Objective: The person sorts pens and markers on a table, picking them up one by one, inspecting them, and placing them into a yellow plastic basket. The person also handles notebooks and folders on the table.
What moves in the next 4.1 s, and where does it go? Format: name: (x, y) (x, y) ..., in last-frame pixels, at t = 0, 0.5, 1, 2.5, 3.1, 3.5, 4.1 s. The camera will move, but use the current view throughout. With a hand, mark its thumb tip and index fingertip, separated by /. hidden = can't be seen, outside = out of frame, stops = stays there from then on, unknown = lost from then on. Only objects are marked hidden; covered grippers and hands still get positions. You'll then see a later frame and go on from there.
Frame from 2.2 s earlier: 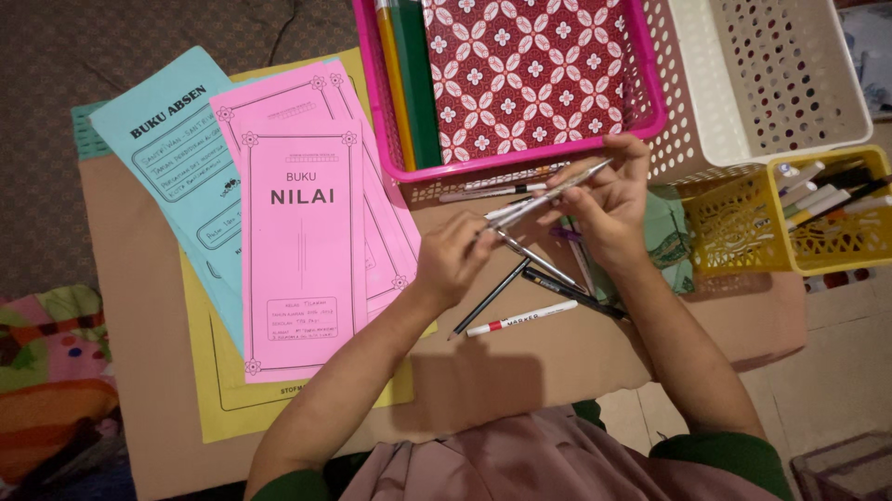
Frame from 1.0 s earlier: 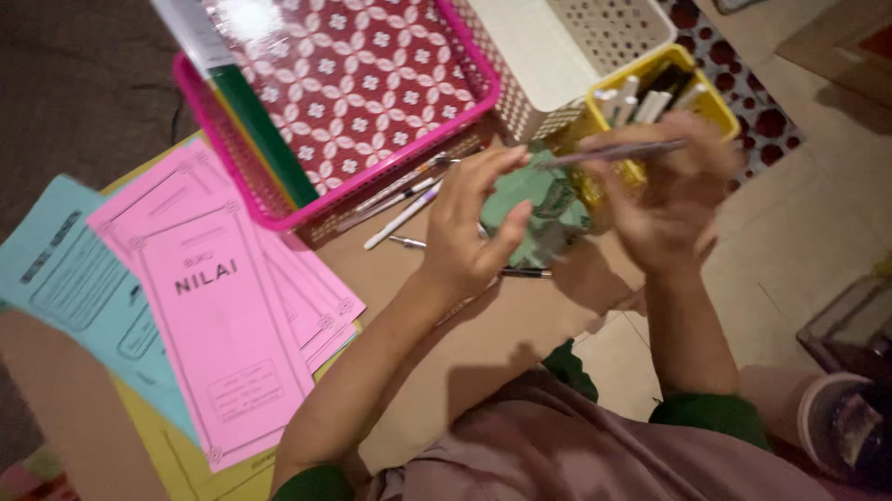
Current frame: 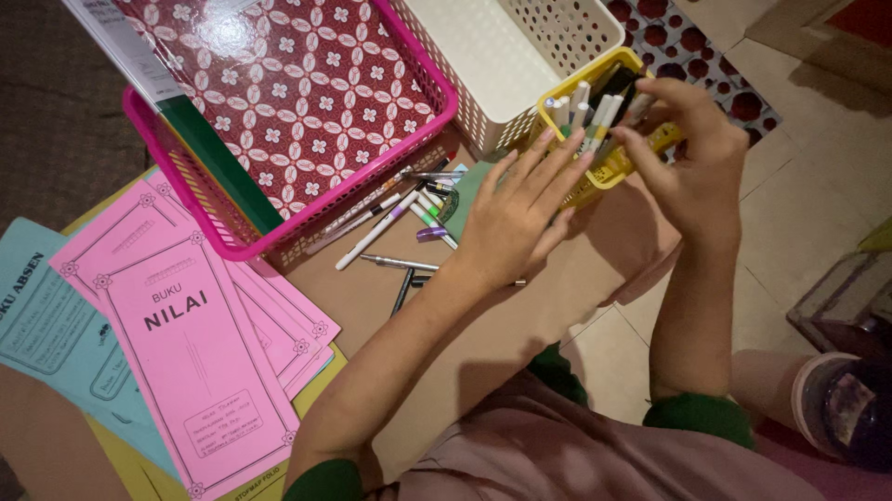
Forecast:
silver pen: (410, 264) (410, 264) (410, 264) (386, 270) (365, 188) (344, 255) (357, 259)
left hand: (568, 215)/(587, 154) (568, 212)/(592, 152) (490, 225)/(540, 161) (378, 287)/(322, 222) (355, 265)/(350, 249) (336, 261)/(338, 244) (347, 269)/(349, 255)
right hand: (624, 127)/(649, 92) (634, 122)/(650, 95) (636, 135)/(636, 111) (378, 253)/(360, 226) (373, 225)/(366, 227) (372, 266)/(373, 262) (393, 202)/(381, 240)

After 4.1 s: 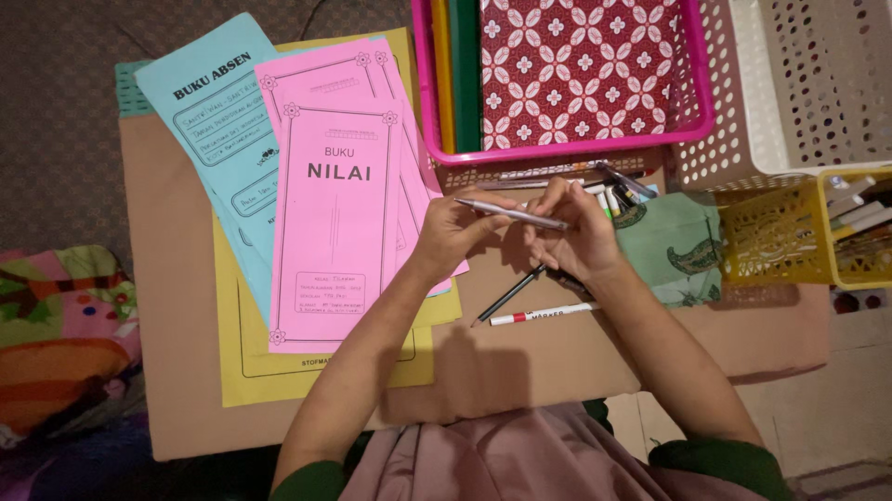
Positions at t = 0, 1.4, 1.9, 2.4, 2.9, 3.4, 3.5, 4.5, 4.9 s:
silver pen: (513, 214) (513, 198) (514, 197) (522, 197) (521, 195) (538, 179) (546, 173) stops
left hand: (503, 219)/(511, 207) (493, 205)/(504, 192) (493, 205)/(504, 192) (496, 208)/(506, 190) (496, 206)/(507, 191) (488, 199)/(494, 173) (479, 193)/(484, 169) (469, 186)/(474, 178) (465, 183)/(470, 177)
right hand: (581, 181)/(547, 210) (595, 180)/(540, 184) (594, 179)/(538, 184) (605, 178)/(556, 184) (606, 178)/(550, 187) (625, 163)/(567, 174) (635, 158)/(576, 167) stops

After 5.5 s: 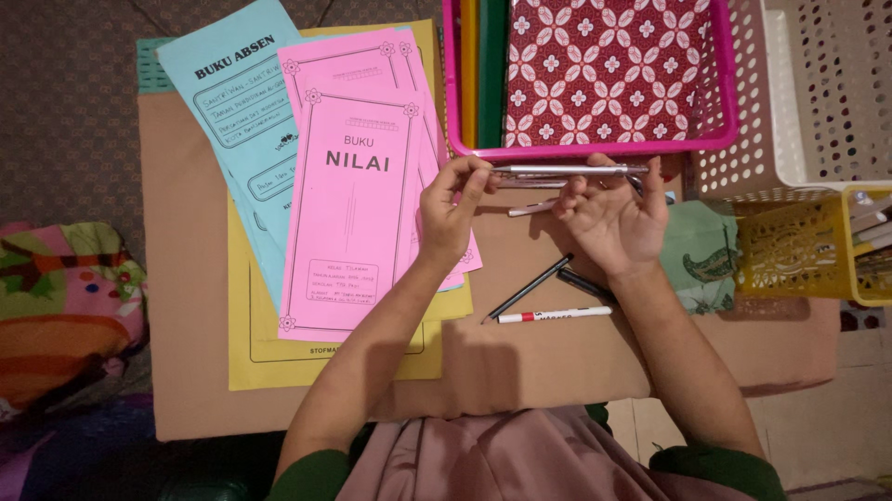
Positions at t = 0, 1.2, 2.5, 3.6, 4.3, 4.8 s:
silver pen: (571, 170) (577, 169) (595, 164) (590, 189) (597, 198) (601, 196)
left hand: (481, 174)/(486, 169) (491, 181)/(493, 168) (488, 179)/(490, 166) (512, 207)/(505, 197) (521, 210)/(514, 205) (520, 206)/(512, 201)
right hand: (660, 162)/(597, 163) (668, 161)/(604, 162) (686, 159)/(630, 167) (674, 168)/(620, 194) (688, 172)/(646, 213) (697, 177)/(648, 210)

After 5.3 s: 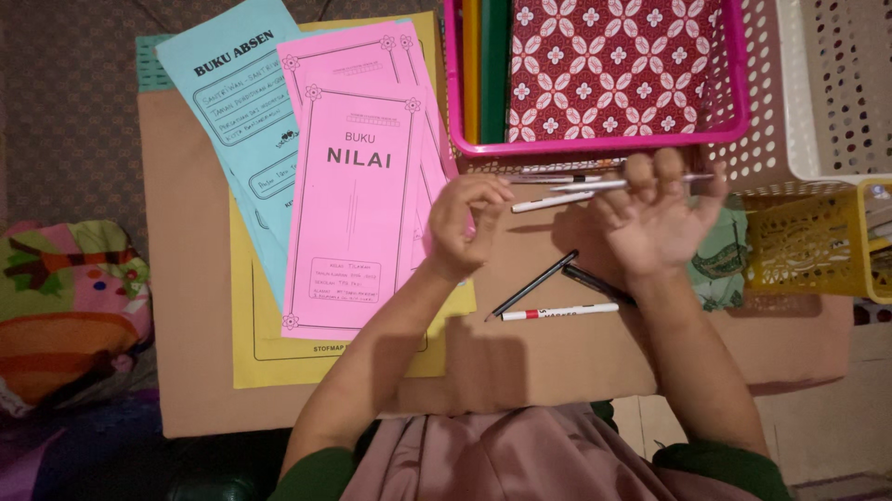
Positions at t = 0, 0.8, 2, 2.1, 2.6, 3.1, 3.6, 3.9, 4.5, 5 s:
silver pen: (631, 182) (625, 185) (622, 186) (620, 187) (599, 195) (607, 192) (608, 192) (608, 191) (557, 177) (604, 176)
left hand: (503, 197)/(496, 196) (520, 207)/(533, 186) (522, 206)/(530, 183) (524, 206)/(531, 184) (532, 215)/(531, 197) (530, 212)/(522, 202) (530, 212)/(523, 193) (532, 212)/(522, 201) (479, 178)/(479, 168) (525, 209)/(518, 198)
right hand: (728, 163)/(675, 200) (725, 168)/(669, 204) (718, 163)/(668, 204) (717, 159)/(667, 201) (694, 164)/(651, 204) (698, 163)/(659, 203) (701, 161)/(658, 205) (699, 163)/(658, 204) (625, 182)/(624, 171) (660, 162)/(666, 146)

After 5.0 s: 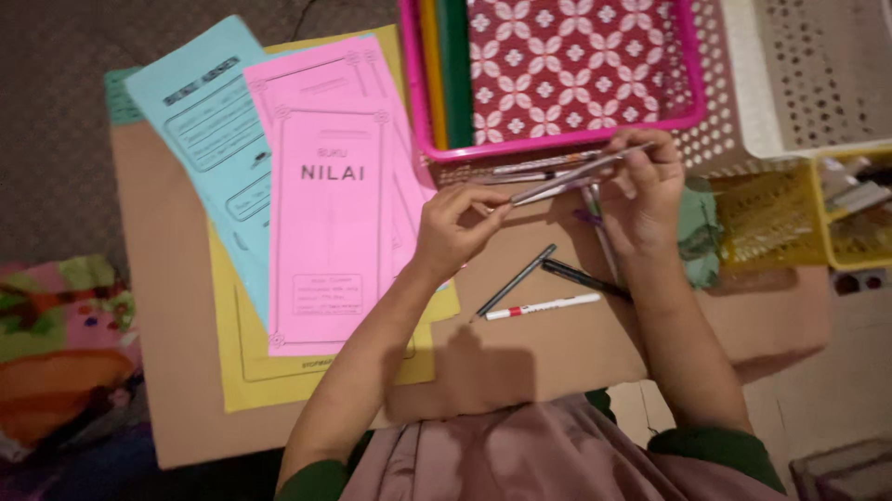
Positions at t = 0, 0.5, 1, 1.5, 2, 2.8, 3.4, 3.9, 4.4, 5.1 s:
silver pen: (580, 173) (722, 188) outside outside (885, 203) hidden hidden hidden hidden hidden
left hand: (506, 210)/(498, 200) (607, 219)/(612, 202) (800, 262)/(858, 229) (797, 258)/(860, 226) (792, 263)/(863, 234) (600, 193)/(619, 167) (522, 214)/(531, 182) (528, 218)/(537, 192) (518, 204)/(524, 181) (505, 192)/(502, 178)
right hand: (632, 156)/(638, 140) (750, 179)/(780, 166) outside outside outside (627, 199)/(635, 175) (577, 180)/(582, 172) (632, 183)/(616, 163) (633, 174)/(622, 161) (625, 178)/(616, 167)

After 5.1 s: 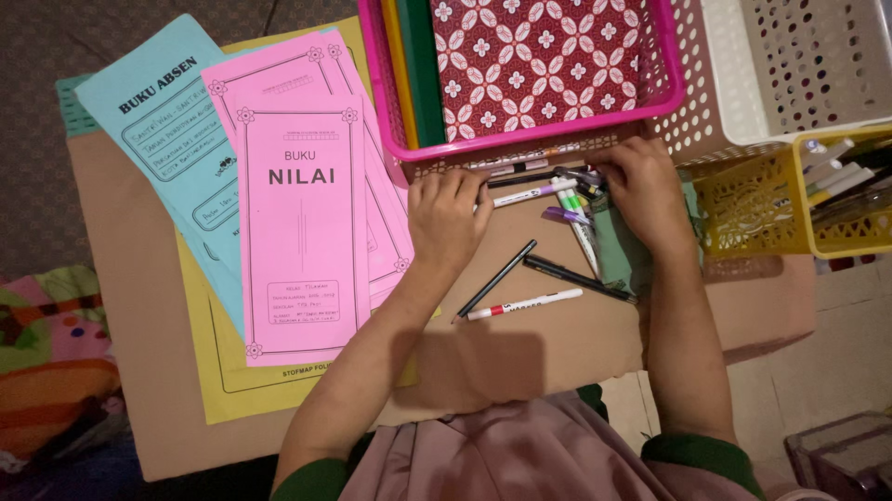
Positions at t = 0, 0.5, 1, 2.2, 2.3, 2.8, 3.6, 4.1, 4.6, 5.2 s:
white marker with purple band: (532, 193) (532, 193) (519, 212) (501, 223) stops
translucent gray pen: (580, 177) (578, 177) (581, 183) (533, 192) stops
left hand: (484, 190)/(481, 177) (498, 191)/(490, 178) (490, 189)/(487, 180) (473, 184)/(471, 174) (471, 175)/(468, 165) (466, 184)/(463, 167) stops
right hand: (606, 170)/(596, 159) (593, 169)/(585, 160) (575, 194)/(576, 171) (594, 168)/(586, 157) (592, 167)/(585, 156) (593, 164)/(582, 160) (584, 172)/(584, 158) (588, 172)/(589, 158) (591, 172)/(587, 159) (599, 171)/(592, 157)

